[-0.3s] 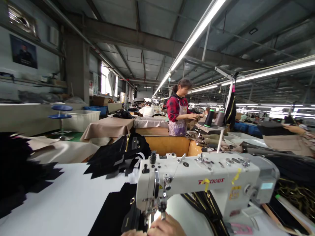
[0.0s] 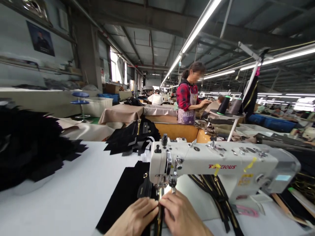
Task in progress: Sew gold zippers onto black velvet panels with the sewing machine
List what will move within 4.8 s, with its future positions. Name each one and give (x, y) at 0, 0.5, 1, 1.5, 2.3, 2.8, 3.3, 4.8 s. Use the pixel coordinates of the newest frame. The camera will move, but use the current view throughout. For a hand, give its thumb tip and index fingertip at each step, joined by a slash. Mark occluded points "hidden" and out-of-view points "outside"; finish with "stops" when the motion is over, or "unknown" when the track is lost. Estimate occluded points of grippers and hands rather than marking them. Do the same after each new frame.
black velvet panel with leather trim: (127, 193) (126, 197) (127, 194) (126, 192) (129, 188) (129, 186) (131, 185) (130, 182)
gold zipper on black tape: (160, 213) (158, 220) (158, 217) (159, 209) (158, 206) (159, 205) (158, 206) (159, 202)
left hand: (151, 231)/(165, 215) outside/(162, 212) (139, 231)/(160, 210) (145, 225)/(153, 221) (148, 210)/(157, 211) (149, 209)/(157, 212) (154, 209)/(157, 210) (154, 209)/(158, 207)
right hand: (167, 210)/(158, 210) (167, 209)/(158, 207) (167, 211)/(156, 212) (167, 224)/(157, 231) (168, 213)/(155, 214) (168, 214)/(156, 215) (169, 215)/(157, 209) (172, 216)/(158, 201)

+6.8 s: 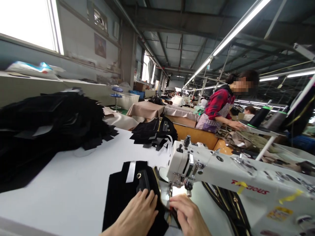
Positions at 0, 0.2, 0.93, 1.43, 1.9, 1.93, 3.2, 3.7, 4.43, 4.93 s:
black velvet panel with leather trim: (129, 195) (134, 202) (144, 210) (148, 218) (158, 224) (158, 225) outside outside outside outside
gold zipper on black tape: (164, 200) (166, 191) (168, 185) (164, 193) (166, 198) (166, 198) (180, 204) (173, 225) outside outside
left hand: (154, 211)/(158, 203) (155, 209)/(162, 199) (159, 183)/(162, 185) (157, 197)/(161, 196) (151, 204)/(166, 201) (151, 205)/(165, 203) unknown
right hand: (179, 209)/(168, 208) (179, 210)/(170, 205) (180, 201)/(174, 191) (179, 200)/(173, 194) (185, 197)/(177, 193) (184, 197)/(177, 192) (194, 191)/(188, 189) (190, 229)/(181, 210) (181, 230)/(175, 207) (179, 230)/(174, 208)

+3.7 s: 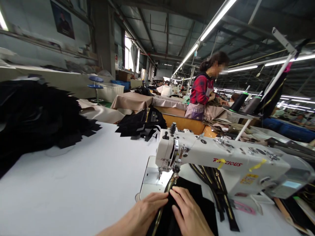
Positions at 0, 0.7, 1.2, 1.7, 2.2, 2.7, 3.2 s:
black velvet panel with leather trim: (187, 210) (188, 218) (186, 212) (183, 202) (188, 222) (188, 221) (192, 213)
gold zipper on black tape: (161, 206) (162, 218) (160, 217) (160, 210) (160, 214) (161, 216) (163, 207)
left hand: (155, 212)/(173, 201) outside/(167, 205) outside/(165, 206) (150, 235)/(162, 222) outside outside outside
right hand: (178, 206)/(169, 192) (170, 209)/(164, 191) (168, 209)/(163, 191) (165, 209)/(161, 194) (166, 206)/(162, 189) (166, 206)/(162, 189) (171, 224)/(167, 216)

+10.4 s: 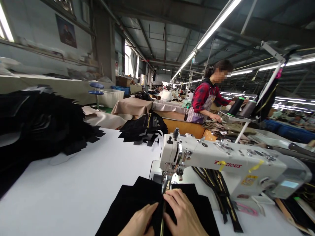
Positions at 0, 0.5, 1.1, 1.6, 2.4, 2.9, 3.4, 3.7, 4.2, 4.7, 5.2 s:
gold zipper on black tape: (163, 215) (165, 202) (165, 202) (163, 215) (165, 208) stops
plain black velvet panel: (132, 206) (127, 205) (124, 206) (126, 208) (135, 199) stops
left hand: (152, 229)/(165, 205) (145, 220)/(153, 194) (140, 219)/(152, 193) (141, 227)/(156, 201) (155, 210)/(172, 198) (155, 211)/(169, 203) (157, 209)/(169, 203) (156, 210)/(169, 202) (157, 210)/(171, 202) (152, 212)/(168, 203) (152, 210)/(169, 201)
right hand: (169, 213)/(162, 199) (146, 231)/(147, 205) unknown

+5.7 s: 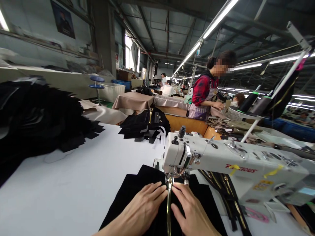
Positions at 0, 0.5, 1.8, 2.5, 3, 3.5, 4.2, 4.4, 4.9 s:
black velvet panel with leather trim: (198, 203) (197, 203) (196, 201) (196, 199) (198, 206) (200, 220) (205, 226) stops
gold zipper on black tape: (168, 206) (169, 206) (168, 207) (168, 205) (168, 210) (169, 215) (171, 213) (171, 202) (171, 202)
plain black velvet panel: (135, 197) (135, 196) (137, 194) (137, 193) (134, 198) (130, 214) (131, 214) (132, 209) (131, 210)
left hand: (158, 201)/(172, 193) (157, 202)/(172, 193) (157, 195)/(172, 188) (155, 193)/(171, 187) (157, 206)/(170, 197) outside/(168, 230) outside/(156, 210) outside/(153, 211) outside/(155, 222)
right hand: (177, 204)/(170, 187) (177, 217)/(167, 197) (175, 209)/(166, 193) (176, 207)/(166, 190) (179, 211)/(169, 195) outside outside (171, 229)/(159, 231) (166, 228)/(156, 231)

